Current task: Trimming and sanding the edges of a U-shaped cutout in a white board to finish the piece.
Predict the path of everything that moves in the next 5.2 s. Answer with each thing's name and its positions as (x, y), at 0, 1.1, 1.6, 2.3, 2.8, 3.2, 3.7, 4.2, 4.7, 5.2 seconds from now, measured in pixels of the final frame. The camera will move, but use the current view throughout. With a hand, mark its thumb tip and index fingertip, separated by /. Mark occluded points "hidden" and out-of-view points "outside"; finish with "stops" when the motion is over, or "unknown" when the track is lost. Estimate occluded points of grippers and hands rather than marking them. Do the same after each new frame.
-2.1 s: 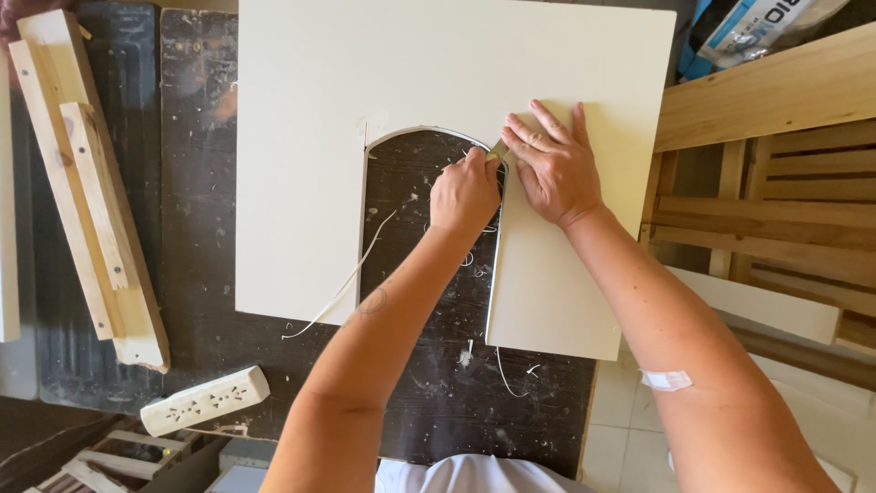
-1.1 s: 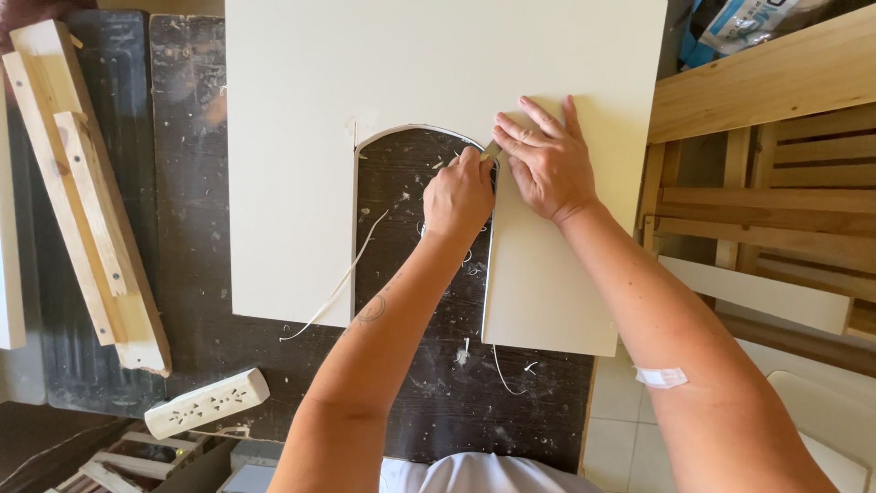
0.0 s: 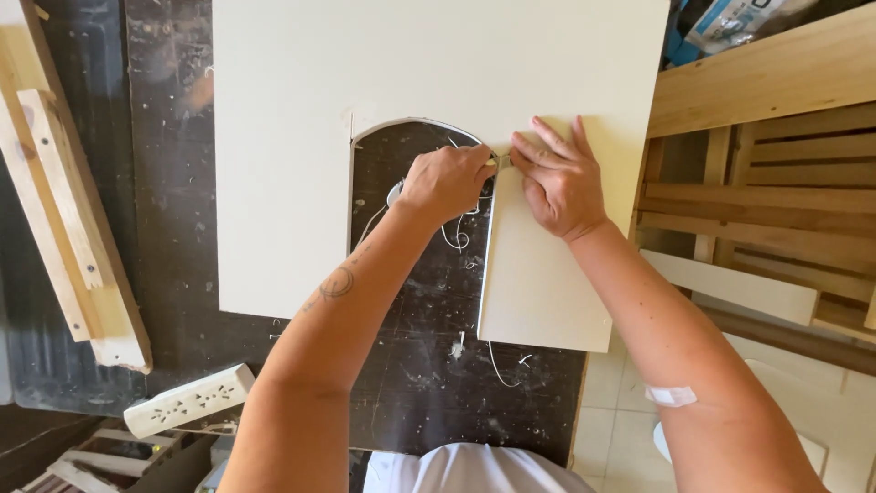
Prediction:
utility knife: (482, 164) (497, 187) (492, 231) (476, 296) (466, 342) (447, 402) outside outside outside outside
thin curled white trimming: hidden hidden (497, 189) (494, 210) (493, 225) (503, 225) (603, 264) hidden hidden hidden
left hand: (485, 169)/(478, 175) (486, 186)/(473, 192) (484, 221)/(471, 226) (477, 270)/(462, 273) (469, 311)/(456, 312) (456, 365)/(443, 366) (420, 411)/(412, 409) outside (484, 490)/outside (568, 477)/(583, 485)
right hand: (526, 172)/(509, 155) (504, 169)/(497, 162) (502, 162)/(507, 166) (505, 159)/(501, 165) (500, 158)/(499, 161) (507, 153)/(500, 162) (486, 354)/(495, 306) (552, 313)/(597, 258) (496, 356)/(475, 310) (529, 265)/(495, 225)

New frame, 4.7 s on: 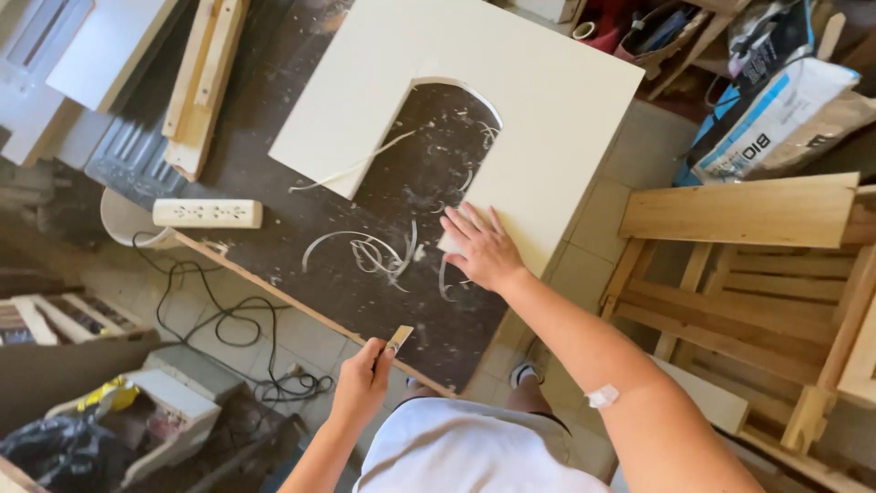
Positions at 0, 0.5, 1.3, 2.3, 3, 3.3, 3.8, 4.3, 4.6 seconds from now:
utility knife: (387, 351) (458, 355) (534, 238) (516, 221) (418, 228) (404, 238) stops
long white edge banding strip: (357, 166) (357, 166) (357, 166) (357, 166) (357, 166) (357, 166) (366, 159) (346, 235) (350, 235)
left hand: (390, 351)/(386, 365) (459, 355)/(468, 371) (546, 226)/(537, 242) (523, 207)/(514, 225) (424, 219)/(414, 227) (411, 223)/(399, 225) (378, 170)/(366, 138) (372, 222)/(368, 203) (499, 182)/(483, 169)
right hand: (443, 257)/(442, 217) (492, 198)/(480, 163) (531, 142)/(505, 124) (497, 91)/(470, 85) (472, 90)/(458, 79) (440, 90)/(411, 68) (475, 95)/(446, 68) (504, 133)/(500, 132) (486, 160)/(492, 151)

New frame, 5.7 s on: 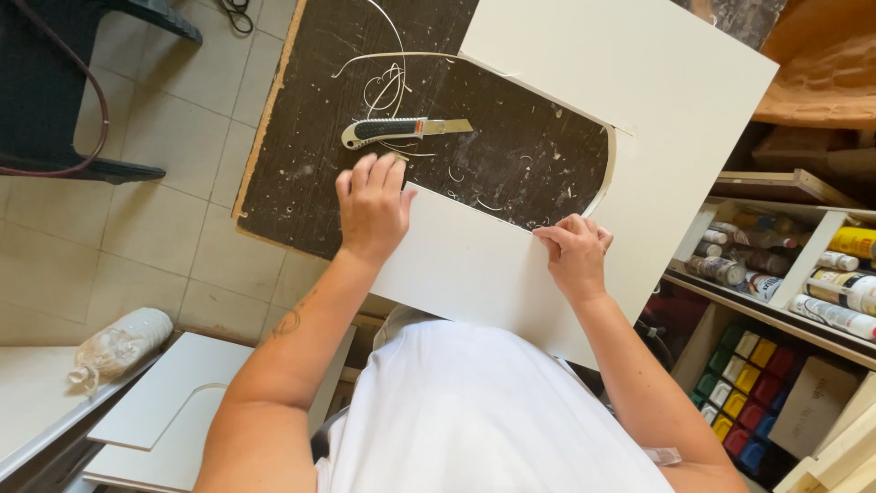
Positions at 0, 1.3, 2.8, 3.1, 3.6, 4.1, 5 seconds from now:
left hand: (413, 191)/(402, 160) (282, 371)/(287, 379) unknown
right hand: (544, 235)/(539, 235) (413, 320)/(412, 313) outside outside outside outside outside

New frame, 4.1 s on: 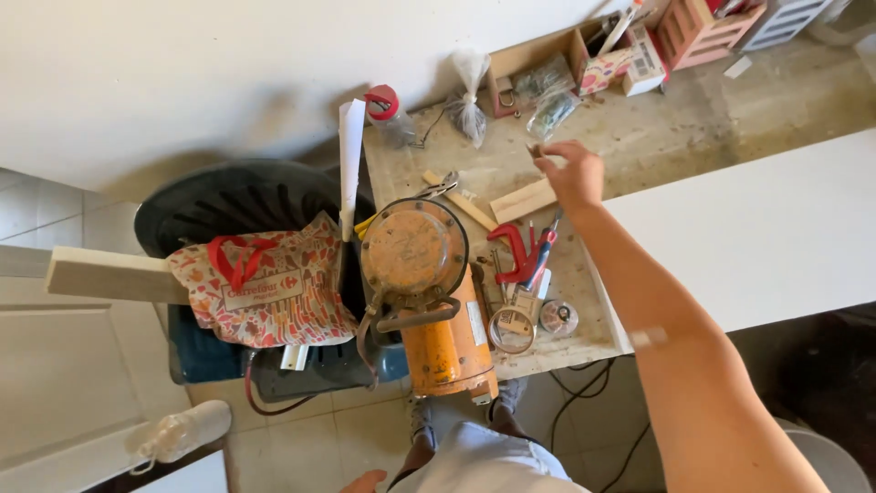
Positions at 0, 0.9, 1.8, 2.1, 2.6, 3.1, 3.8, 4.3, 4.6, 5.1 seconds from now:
half-round sanding pad: (538, 152) (576, 229) (393, 480) outside outside outside outside outside outside outside
right hand: (534, 168)/(540, 156) (580, 242)/(589, 235) outside outside outside outside outside outside outside outside

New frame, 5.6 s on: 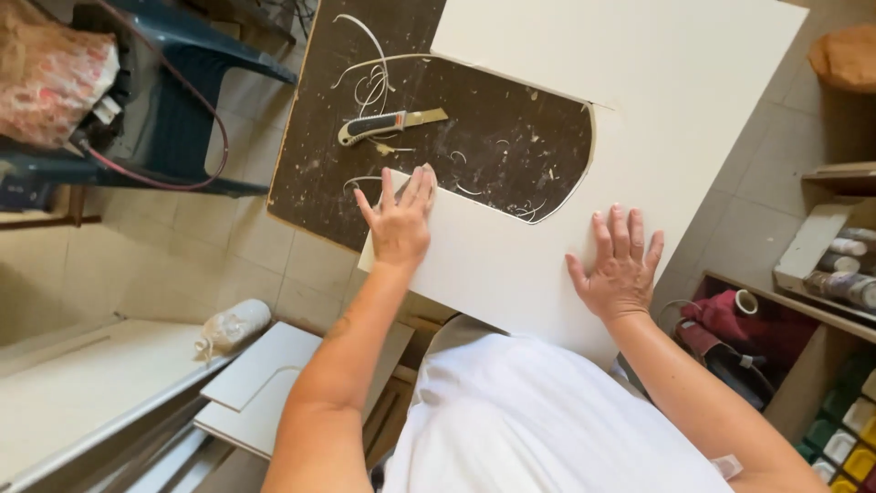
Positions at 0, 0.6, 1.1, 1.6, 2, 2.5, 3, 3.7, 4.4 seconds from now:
half-round sanding pad: (422, 179) (442, 194) (513, 216) (408, 177) (395, 173) (494, 208) (439, 190) (398, 170) (334, 227)
left hand: (429, 209)/(444, 180) (447, 222)/(468, 192) (488, 242)/(513, 214) (422, 209)/(422, 172) (409, 200)/(415, 174) (475, 233)/(493, 206) (446, 219)/(464, 192) (400, 197)/(405, 171) (313, 233)/(314, 215)
right hand: (569, 258)/(595, 217) (567, 259)/(592, 217) (566, 259)/(591, 218) (567, 260)/(592, 219) (567, 260)/(592, 218) (567, 259)/(592, 217) (568, 258)/(592, 218) (559, 259)/(585, 215) (385, 243)/(394, 186)

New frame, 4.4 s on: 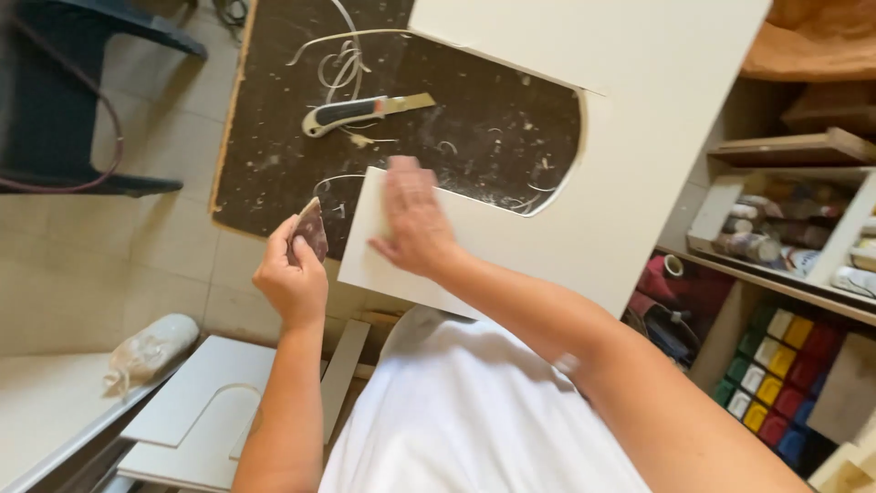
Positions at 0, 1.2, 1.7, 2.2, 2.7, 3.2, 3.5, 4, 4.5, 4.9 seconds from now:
utility knife: (367, 111) (367, 111) (367, 111) (373, 104) (506, 242) (504, 330) (532, 303) (560, 302) (554, 272) (552, 248)
half-round sanding pad: (309, 230) (511, 215) (436, 147) stops
left hand: (293, 241)/(295, 220) (531, 236)/(552, 214) (460, 159)/(452, 121) (371, 124)/(359, 106) (516, 243)/(495, 227) (515, 325)/(499, 310) (535, 304)/(519, 283) (560, 303)/(553, 295) (555, 268)/(549, 270) (551, 247)/(555, 252)
right hand: (374, 247)/(385, 182) (597, 227)/(626, 179) (544, 252)/(557, 206) (537, 255)/(544, 215) (554, 257)/(542, 219) (581, 224)/(561, 195) (582, 217)/(560, 200) (556, 197)/(555, 198) (542, 198)/(543, 200) (524, 206)/(529, 202)

